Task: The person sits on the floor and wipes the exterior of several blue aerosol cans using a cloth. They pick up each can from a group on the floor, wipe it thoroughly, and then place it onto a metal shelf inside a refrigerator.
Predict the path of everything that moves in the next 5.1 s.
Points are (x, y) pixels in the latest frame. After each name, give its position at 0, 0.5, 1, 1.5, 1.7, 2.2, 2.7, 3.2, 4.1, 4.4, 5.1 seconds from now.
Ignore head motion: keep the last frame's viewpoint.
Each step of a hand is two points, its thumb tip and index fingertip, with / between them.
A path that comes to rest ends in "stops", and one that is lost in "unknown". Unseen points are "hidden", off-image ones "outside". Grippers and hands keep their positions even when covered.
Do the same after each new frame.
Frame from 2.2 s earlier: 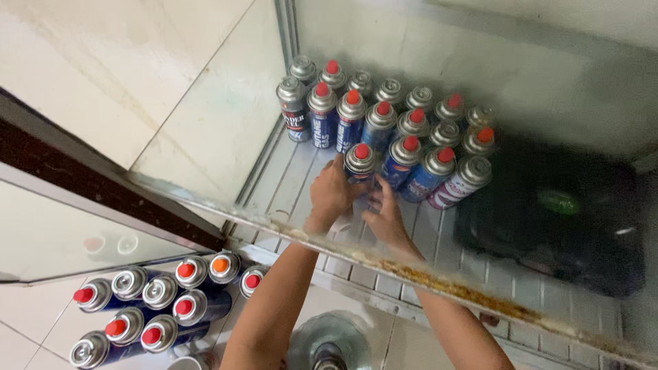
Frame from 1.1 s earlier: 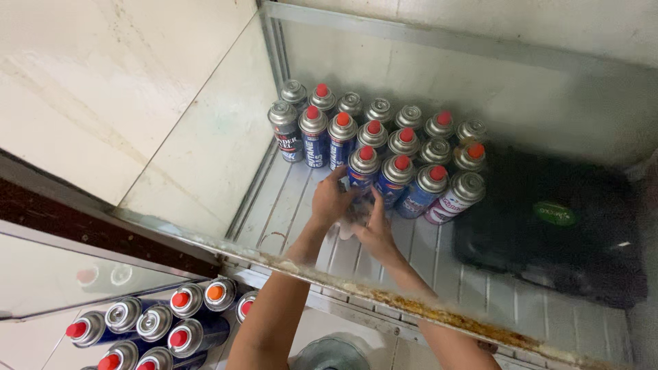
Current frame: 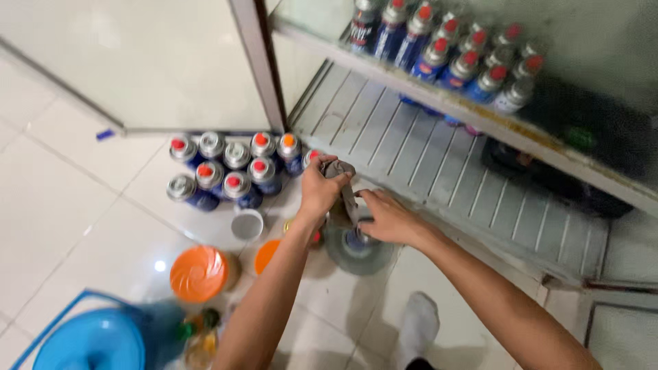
blue gas can without cap: (357, 237) (369, 224) (369, 234) (388, 258) (373, 255) (380, 261) (373, 262) (378, 247) (363, 260) (361, 245) (367, 255)
gray-brown cloth: (342, 195) (342, 246) (380, 263) (371, 261) (398, 280) (365, 264) (345, 253) (387, 270) (383, 293) (421, 294) (427, 287)
left hand: (348, 173)/(335, 158) (332, 225)/(329, 215) (385, 275)/(385, 248) (376, 271)/(373, 248) (407, 299)/(402, 269) (370, 270)/(357, 257) (349, 253)/(347, 238) (394, 285)/(384, 260) (370, 268)/(379, 261) (425, 312)/(419, 279) (429, 301)/(423, 279)
right hand: (359, 227)/(357, 191) (368, 232)/(375, 215) (420, 262)/(408, 253) (449, 280)/(427, 289) (434, 278)/(414, 289) (438, 280)/(418, 292) (429, 282)/(411, 276) (436, 276)/(421, 275) (412, 275)/(400, 282) (430, 273)/(413, 279) (436, 276)/(420, 281)

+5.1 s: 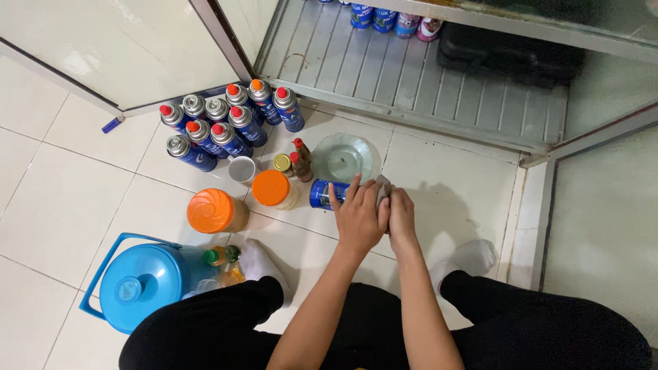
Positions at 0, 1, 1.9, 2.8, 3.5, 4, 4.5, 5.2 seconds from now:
blue gas can without cap: (349, 196) (350, 201) (351, 204) (353, 200) (357, 198) (363, 199) (347, 201) (351, 199)
gray-brown cloth: (381, 189) (343, 189) (380, 192) (354, 188) (366, 187) (338, 186) (316, 201) (357, 185)
left hand: (384, 199)/(378, 184) (352, 191)/(349, 179) (380, 201)/(374, 187) (365, 193)/(360, 181) (371, 196)/(366, 180) (344, 190)/(338, 176) (313, 177)/(314, 179) (362, 193)/(358, 182)
right hand: (395, 184)/(384, 193) (392, 194)/(383, 193) (397, 191)/(387, 200) (399, 196)/(385, 197) (398, 191)/(390, 201) (401, 188)/(388, 197) (377, 195)/(369, 186) (395, 191)/(384, 197)

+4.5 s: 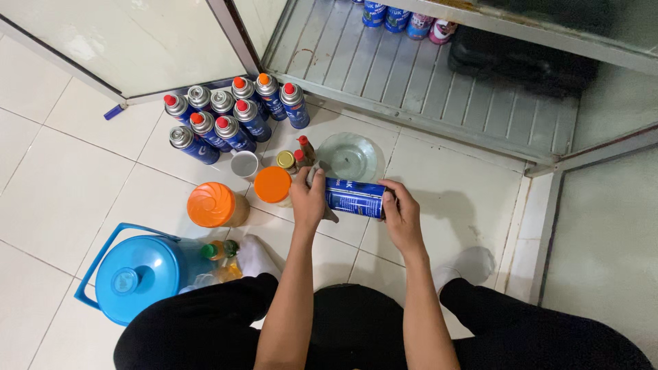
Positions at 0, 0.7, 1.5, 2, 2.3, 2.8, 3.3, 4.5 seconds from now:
blue gas can without cap: (354, 197) (358, 195) (366, 194) (353, 198) (355, 196) (372, 196) (365, 194) (363, 194)
gray-brown cloth: (322, 195) (364, 182) (348, 180) (324, 189) (366, 183) (338, 177) (341, 173) (378, 184)
left hand: (320, 171)/(321, 173) (370, 190)/(366, 178) (354, 186)/(349, 171) (322, 173)/(323, 175) (370, 199)/(375, 177) (342, 176)/(336, 166) (345, 175)/(340, 165) (381, 193)/(378, 178)
right hand: (385, 192)/(377, 183) (402, 189)/(391, 195) (406, 191)/(396, 194) (387, 188)/(383, 188) (397, 190)/(390, 197) (413, 184)/(400, 200) (406, 185)/(392, 188) (409, 189)/(399, 201)

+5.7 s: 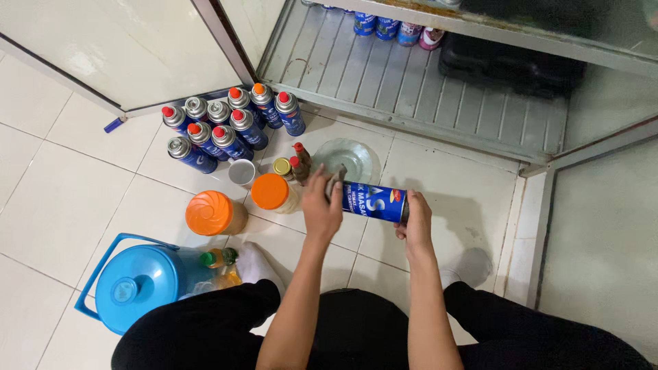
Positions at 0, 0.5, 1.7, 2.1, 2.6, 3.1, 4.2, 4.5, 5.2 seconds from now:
blue gas can without cap: (370, 200) (395, 195) (356, 198) (338, 168) (331, 112) (339, 60) (342, 16) (345, 13) (344, 9)
gray-brown cloth: (332, 184) (356, 217) (331, 236) (318, 210) (310, 150) hidden (343, 42) (344, 41) (317, 46)
left hand: (338, 183)/(332, 174) (352, 193)/(347, 194) (356, 213)/(351, 188) (340, 181)/(330, 161) (333, 122)/(322, 101) (342, 72)/(324, 50) (346, 27)/(329, 5) (349, 26)/(333, 5) (325, 46)/(316, 36)
right hand: (413, 191)/(401, 201) (390, 196)/(415, 183) (366, 207)/(371, 181) (344, 176)/(351, 154) (336, 138)/(343, 104) (343, 82)/(348, 46) (335, 56)/(355, 27) (334, 54)/(357, 22) (333, 68)/(348, 36)

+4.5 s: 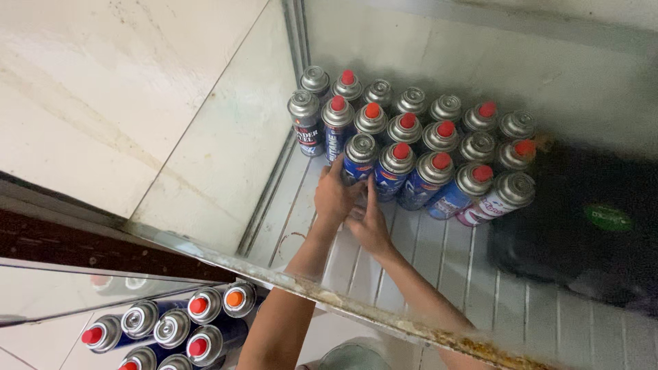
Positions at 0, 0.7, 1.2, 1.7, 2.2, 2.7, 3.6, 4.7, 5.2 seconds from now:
blue gas can with red cap: (273, 305) (273, 305) (270, 312) (268, 319) (282, 348) outside outside outside outside
gray-brown cloth: (357, 202) (319, 204) (267, 323) outside outside outside outside outside outside
left hand: (364, 184)/(342, 154) (330, 205)/(318, 189) (272, 287)/(267, 271) (239, 343)/(243, 331) (231, 360)/(238, 348) outside outside outside outside
right hand: (342, 215)/(374, 175) (340, 231)/(361, 191) (289, 292)/(296, 246) (265, 346)/(249, 322) (279, 359)/(283, 340) outside outside outside outside

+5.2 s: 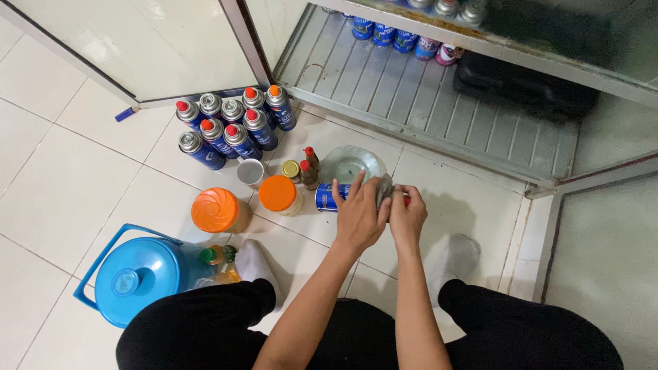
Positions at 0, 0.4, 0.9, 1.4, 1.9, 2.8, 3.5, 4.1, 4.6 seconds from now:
blue gas can with red cap: (356, 197) (367, 193) (363, 197) (354, 194) (364, 194) (370, 195) (354, 192) (354, 196) (374, 195)
gray-brown cloth: (381, 189) (351, 187) (363, 184) (387, 189) (344, 180) (338, 183) (384, 191) (384, 191) (339, 177)
left hand: (388, 200)/(380, 180) (351, 179)/(343, 169) (370, 190)/(362, 180) (388, 200)/(381, 182) (349, 181)/(343, 170) (345, 181)/(338, 171) (385, 194)/(377, 185) (387, 194)/(380, 186) (347, 174)/(339, 166)
right hand: (398, 185)/(397, 187) (410, 188)/(404, 189) (408, 187)/(405, 191) (403, 186)/(398, 190) (408, 186)/(402, 195) (415, 188)/(405, 187) (404, 195)/(389, 192) (403, 193)/(393, 189) (420, 191)/(406, 184)

